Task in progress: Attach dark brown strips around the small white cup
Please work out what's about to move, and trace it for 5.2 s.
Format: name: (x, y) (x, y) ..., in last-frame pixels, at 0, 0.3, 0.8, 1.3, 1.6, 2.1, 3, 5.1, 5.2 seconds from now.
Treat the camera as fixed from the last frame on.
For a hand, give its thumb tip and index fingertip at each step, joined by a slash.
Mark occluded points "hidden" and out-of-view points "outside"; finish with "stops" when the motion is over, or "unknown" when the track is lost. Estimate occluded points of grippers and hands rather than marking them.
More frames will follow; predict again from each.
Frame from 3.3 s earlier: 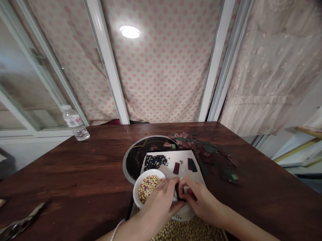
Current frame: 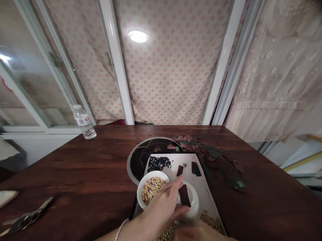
left hand: (183, 210)/(185, 177) (184, 210)/(184, 178) (185, 210)/(185, 180) (183, 209)/(186, 180) (183, 208)/(186, 180) (183, 207)/(187, 181) (184, 207)/(187, 182) (184, 206)/(188, 186) (182, 205)/(188, 186)

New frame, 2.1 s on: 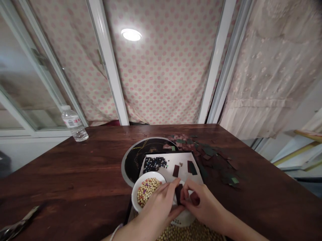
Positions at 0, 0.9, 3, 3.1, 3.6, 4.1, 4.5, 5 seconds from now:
left hand: (179, 207)/(182, 181) (180, 207)/(183, 181) (180, 207)/(184, 186) (178, 206)/(183, 185) (181, 207)/(182, 193) stops
right hand: (187, 198)/(187, 198) (189, 198)/(187, 200) outside (182, 236)/(181, 237) (188, 197)/(187, 198) stops

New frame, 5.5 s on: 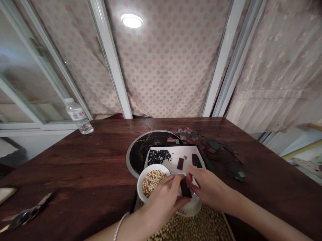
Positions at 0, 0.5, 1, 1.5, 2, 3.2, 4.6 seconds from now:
left hand: (186, 201)/(187, 183) (187, 202)/(187, 183) (184, 199)/(186, 193) (186, 201)/(188, 186) (187, 201)/(189, 185) (186, 200)/(185, 177) (187, 201)/(185, 183)
right hand: (194, 187)/(191, 186) (195, 186)/(195, 186) (170, 177)/(163, 181) outside outside (192, 185)/(187, 180) (191, 191)/(188, 190)

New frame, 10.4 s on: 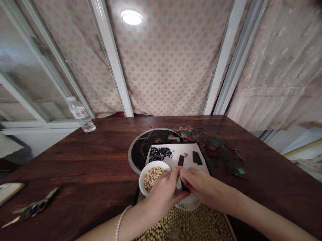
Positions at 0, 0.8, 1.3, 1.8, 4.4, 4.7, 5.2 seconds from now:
right hand: (190, 185)/(182, 185) (189, 182)/(186, 183) (189, 185)/(186, 185) (188, 180)/(196, 166) (190, 184)/(186, 174) (191, 183)/(180, 172) (191, 184)/(180, 173)

